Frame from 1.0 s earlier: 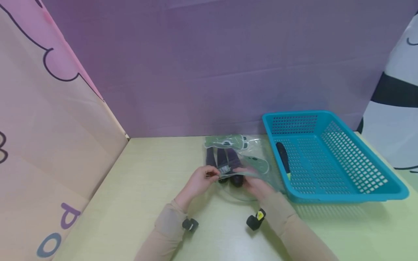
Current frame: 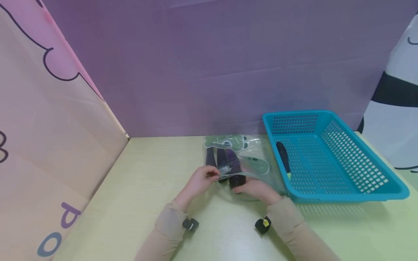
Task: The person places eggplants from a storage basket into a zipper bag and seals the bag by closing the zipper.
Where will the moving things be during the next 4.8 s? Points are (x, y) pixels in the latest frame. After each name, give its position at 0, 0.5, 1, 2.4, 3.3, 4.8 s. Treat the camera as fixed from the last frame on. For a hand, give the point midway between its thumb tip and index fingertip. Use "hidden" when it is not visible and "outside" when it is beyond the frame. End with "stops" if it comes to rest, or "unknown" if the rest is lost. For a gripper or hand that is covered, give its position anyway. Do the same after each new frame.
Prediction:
right hand: (236, 176) (238, 174) (241, 175) (244, 188) (240, 191) (248, 180)

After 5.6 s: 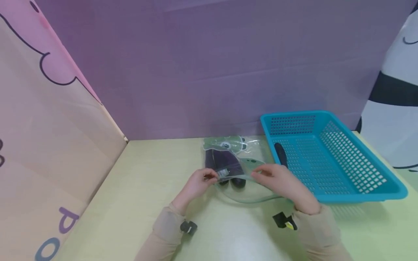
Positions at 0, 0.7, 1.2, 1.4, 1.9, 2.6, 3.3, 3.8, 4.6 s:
right hand: (252, 173) (256, 168) (262, 158) (264, 155) (269, 147) (273, 144) (277, 142) (277, 140) (287, 139)

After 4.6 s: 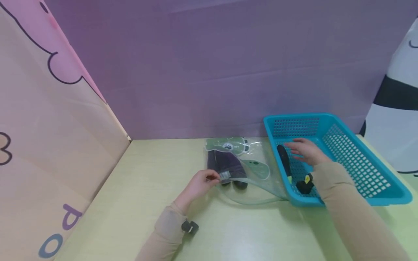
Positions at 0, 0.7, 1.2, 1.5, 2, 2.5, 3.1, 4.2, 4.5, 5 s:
dark purple eggplant with green stem: (284, 161) (284, 161) (284, 160) (284, 160) (283, 159) (283, 159) (282, 157) (282, 153) stops
right hand: (290, 141) (287, 149) (285, 152) (284, 153) (284, 153) (285, 154) (285, 153) stops

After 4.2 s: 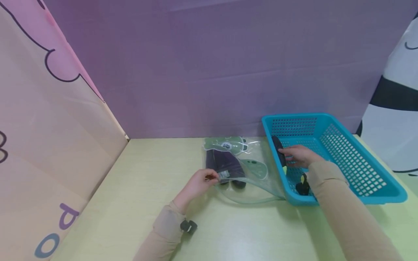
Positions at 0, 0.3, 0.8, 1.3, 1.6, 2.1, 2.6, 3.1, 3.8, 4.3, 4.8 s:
dark purple eggplant with green stem: (280, 152) (280, 152) (280, 152) (279, 146) (279, 145) (278, 143) (277, 140) (275, 138) (271, 138) (261, 139) (248, 146)
right hand: (282, 150) (279, 152) (281, 151) (278, 145) (278, 144) (278, 142) (277, 138) (276, 136) (270, 136) (260, 137) (249, 142)

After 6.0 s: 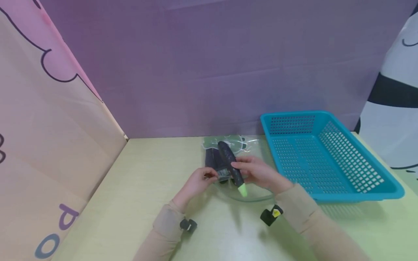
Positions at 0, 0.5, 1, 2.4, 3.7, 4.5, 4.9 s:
dark purple eggplant with green stem: (232, 166) (232, 175) (237, 185) (236, 192) (237, 180) (244, 173) (247, 171)
right hand: (231, 165) (232, 172) (235, 181) (235, 192) (239, 179) (245, 172) (251, 168)

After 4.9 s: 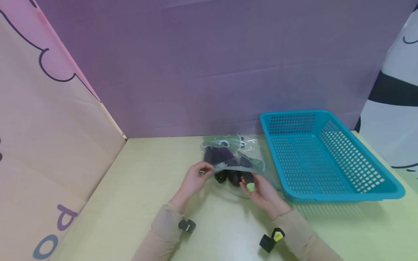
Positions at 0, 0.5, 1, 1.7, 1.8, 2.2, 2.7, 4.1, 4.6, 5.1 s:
dark purple eggplant with green stem: (246, 170) (246, 169) (240, 166) (242, 165) (242, 165) (240, 165) (238, 164) (235, 163) stops
right hand: (250, 168) (250, 167) (245, 176) (245, 176) (245, 176) (248, 173) (248, 173) (246, 172) (246, 174) (241, 175)

